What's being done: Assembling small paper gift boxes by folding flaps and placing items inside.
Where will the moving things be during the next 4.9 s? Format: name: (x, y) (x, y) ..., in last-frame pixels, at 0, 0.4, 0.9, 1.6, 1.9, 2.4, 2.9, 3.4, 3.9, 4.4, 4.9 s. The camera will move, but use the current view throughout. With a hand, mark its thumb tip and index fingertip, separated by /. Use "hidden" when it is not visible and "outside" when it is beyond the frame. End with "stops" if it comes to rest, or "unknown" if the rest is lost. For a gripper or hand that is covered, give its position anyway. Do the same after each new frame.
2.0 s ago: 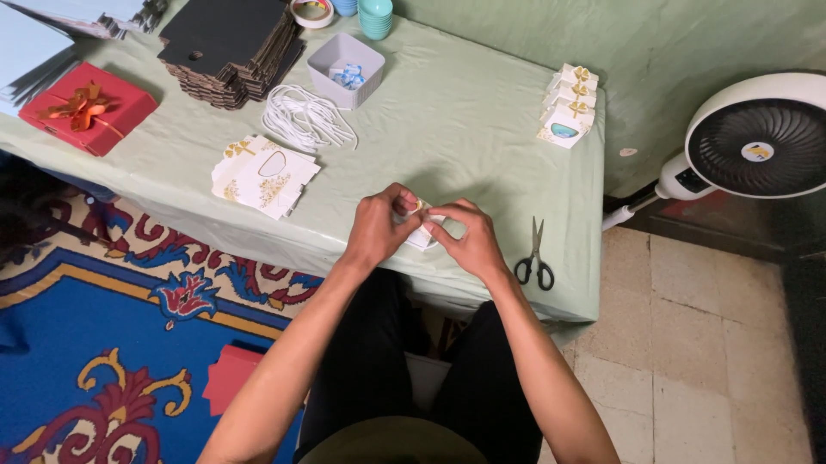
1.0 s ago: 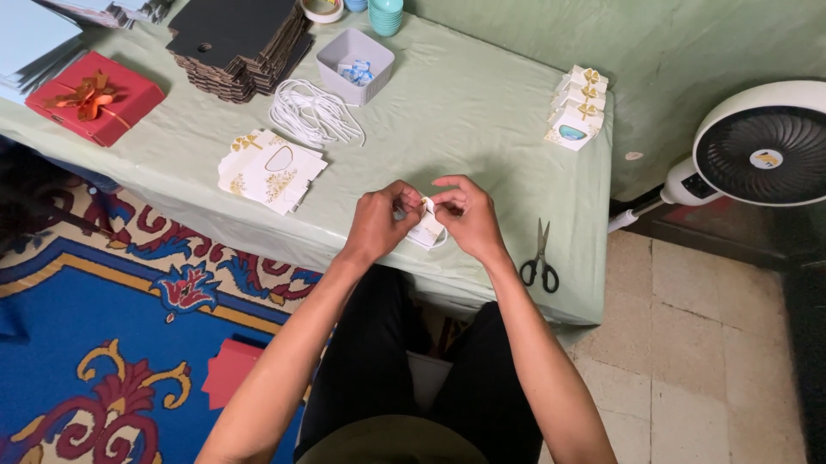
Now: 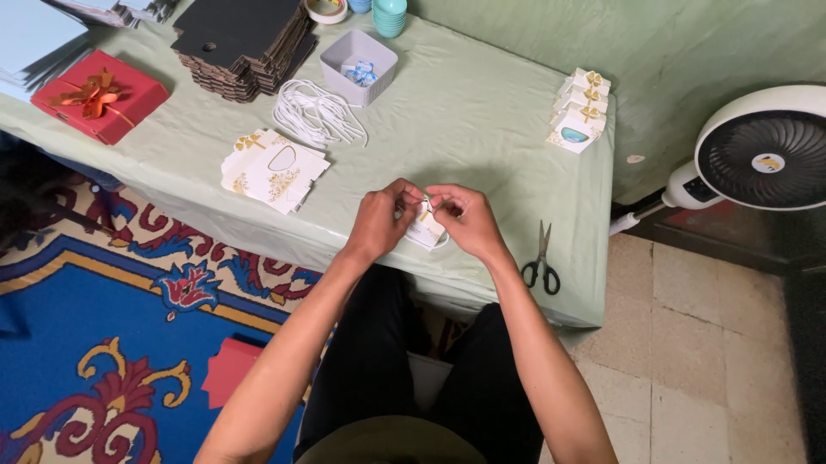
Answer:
left hand: (415, 211)/(420, 198) (415, 210)/(419, 197) (416, 209)/(418, 197) (416, 205)/(421, 193) (422, 204)/(424, 190) (429, 201)/(428, 185) (430, 199)/(431, 182) (436, 202)/(437, 190) (420, 219)/(424, 191) (416, 214)/(415, 191) (416, 210)/(417, 190)
right hand: (437, 215)/(427, 191) (435, 209)/(427, 190) (437, 208)/(441, 184) (431, 215)/(435, 193) (431, 219)/(432, 198) (427, 219)/(425, 203) (425, 220)/(422, 208) (446, 215)/(453, 206) (439, 215)/(448, 192) (435, 216)/(443, 198) (434, 216)/(442, 199)

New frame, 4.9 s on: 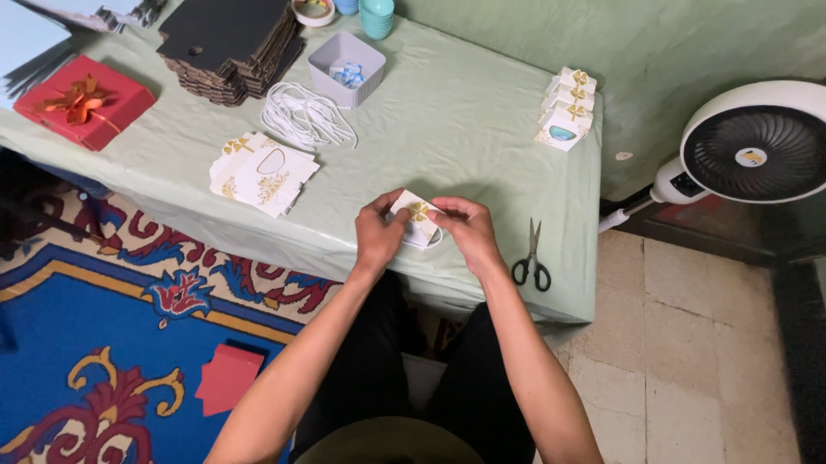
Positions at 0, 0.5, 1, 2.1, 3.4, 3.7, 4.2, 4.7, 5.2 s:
left hand: (406, 210)/(406, 190) (408, 206)/(404, 196) (409, 212)/(415, 197) (409, 202)/(413, 186) (423, 214)/(426, 206) (425, 213)/(429, 198) (414, 190)/(423, 182) (414, 194)/(418, 199) (418, 195)/(415, 194)
right hand: (425, 216)/(432, 199) (426, 212)/(429, 202) (428, 209)/(431, 201) (429, 228)/(441, 198) (437, 230)/(435, 223) (451, 225)/(459, 204) (439, 234)/(445, 200) (440, 213)/(440, 202) (444, 206)/(441, 201)

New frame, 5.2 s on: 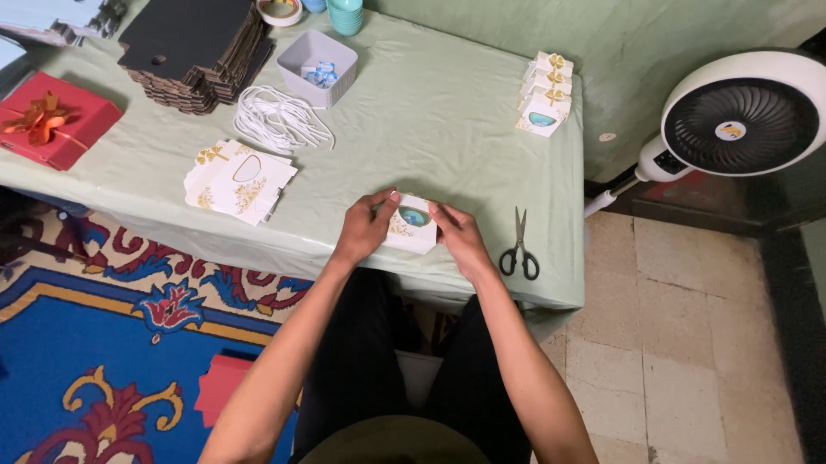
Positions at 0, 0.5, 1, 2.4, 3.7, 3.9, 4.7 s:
white and gold paper gift box: (412, 224) (425, 202) (464, 190) (539, 132) stops
left hand: (400, 194)/(397, 193) (412, 209)/(403, 188) (422, 215)/(413, 196) (428, 222)/(419, 213) (227, 207)/(225, 214) (244, 203)/(227, 214) (225, 202)/(219, 202)
right hand: (427, 203)/(424, 198) (436, 208)/(454, 183) (471, 202)/(490, 169) (547, 145)/(571, 118) (303, 180)/(305, 168) (282, 171)/(291, 157) (274, 169)/(287, 166)

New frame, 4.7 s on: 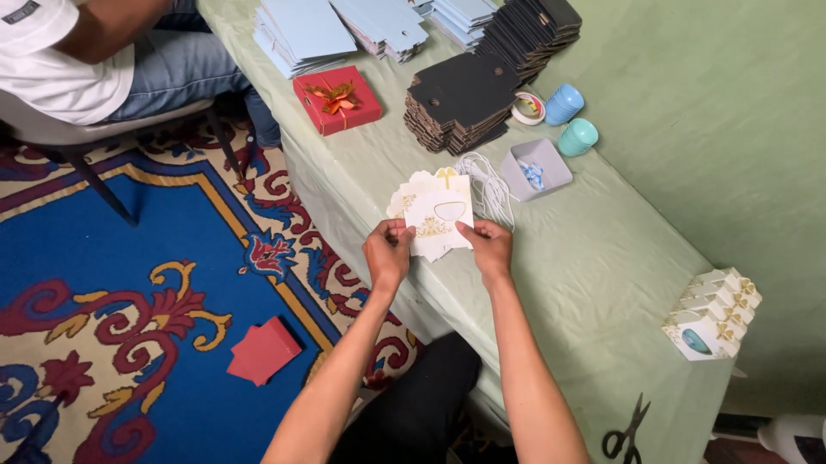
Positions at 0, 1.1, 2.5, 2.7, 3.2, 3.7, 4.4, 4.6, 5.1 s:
white and gold folding box blank: (439, 215) (533, 308) (552, 337) (554, 335) (553, 330) (543, 340) (563, 324) (569, 322) (573, 310)
left hand: (412, 228)/(406, 225) (543, 371)/(533, 269) (559, 344)/(562, 330) (557, 340)/(561, 333) (559, 336)/(555, 326) (550, 327)/(543, 326) (547, 307)/(548, 301) (553, 321)/(557, 307) (550, 319)/(570, 297)
right hand: (456, 224)/(464, 226) (516, 355)/(521, 352) (575, 327)/(579, 316) (576, 331)/(582, 315) (570, 333)/(580, 317) (573, 337)/(587, 318) (589, 346)/(595, 324) (588, 343)/(598, 323) (588, 341)/(600, 320)

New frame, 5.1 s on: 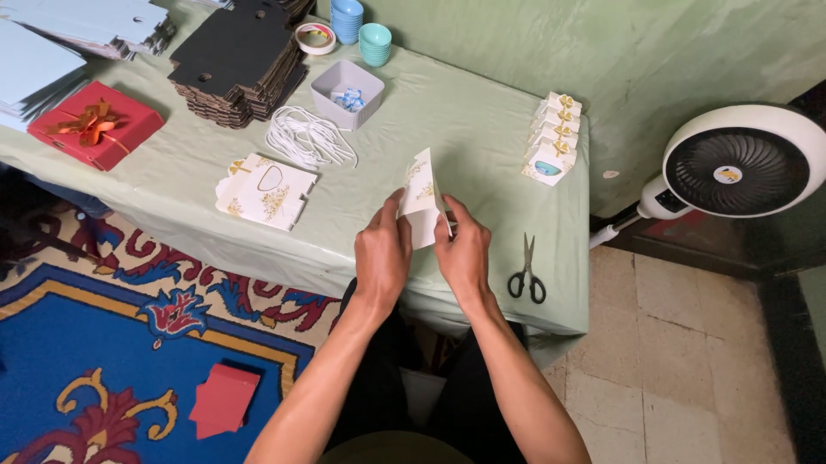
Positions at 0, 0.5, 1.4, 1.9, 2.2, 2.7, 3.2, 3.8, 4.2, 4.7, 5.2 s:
white and gold folding box blank: (421, 201) (432, 193) (411, 199) (429, 224) (432, 224) (427, 263) (424, 246) (416, 236) (423, 236) (431, 221) (424, 224)
left hand: (398, 220)/(403, 193) (421, 226)/(408, 198) (443, 200)/(391, 173) (447, 240)/(419, 192) (434, 221)/(430, 197) (425, 218)/(436, 201) (412, 201)/(427, 186) (406, 188)/(425, 188) (407, 181)/(423, 193) (439, 215)/(439, 202) (421, 199)/(431, 225)
right hand: (443, 220)/(445, 197) (449, 221)/(451, 198) (447, 243)/(444, 204) (439, 215)/(440, 193) (440, 216)/(443, 195) (445, 209)/(439, 203) (442, 210)/(432, 202) (424, 281)/(429, 211) (431, 258)/(430, 210) (422, 227)/(429, 221) (445, 211)/(437, 225)

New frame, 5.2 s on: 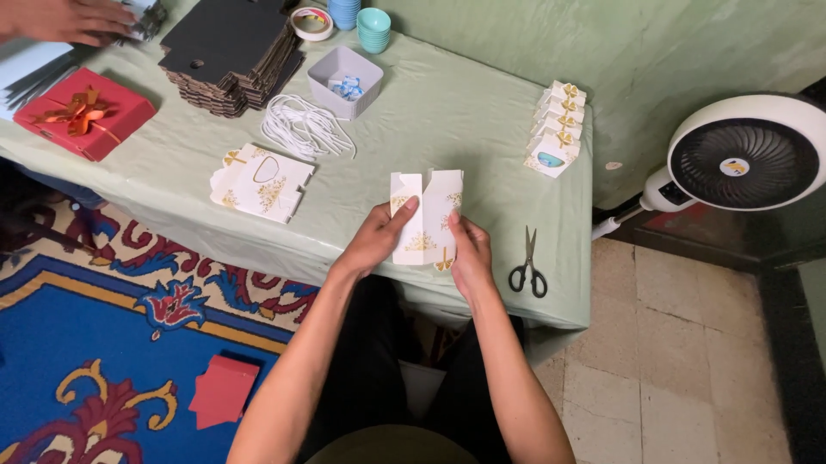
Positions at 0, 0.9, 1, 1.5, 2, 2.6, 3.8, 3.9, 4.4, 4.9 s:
white and gold folding box blank: (426, 219) (423, 227) (425, 226) (431, 220) (442, 214) (438, 219) (425, 228) (426, 230) (424, 228) (424, 241)
left hand: (423, 193)/(433, 220) (421, 213)/(416, 228) (429, 209)/(418, 218) (432, 210)/(415, 183) (434, 273)/(402, 193) (414, 245)/(414, 236) (394, 223)/(401, 229) (394, 224)/(401, 229) (394, 223)/(396, 225) (410, 220)/(412, 203)
right hand: (447, 206)/(439, 220) (455, 211)/(451, 236) (457, 210)/(452, 237) (456, 207)/(446, 196) (471, 206)/(464, 195) (467, 205)/(466, 207) (452, 231)/(453, 230) (452, 230)/(451, 230) (449, 219)/(462, 210) (425, 237)/(415, 234)

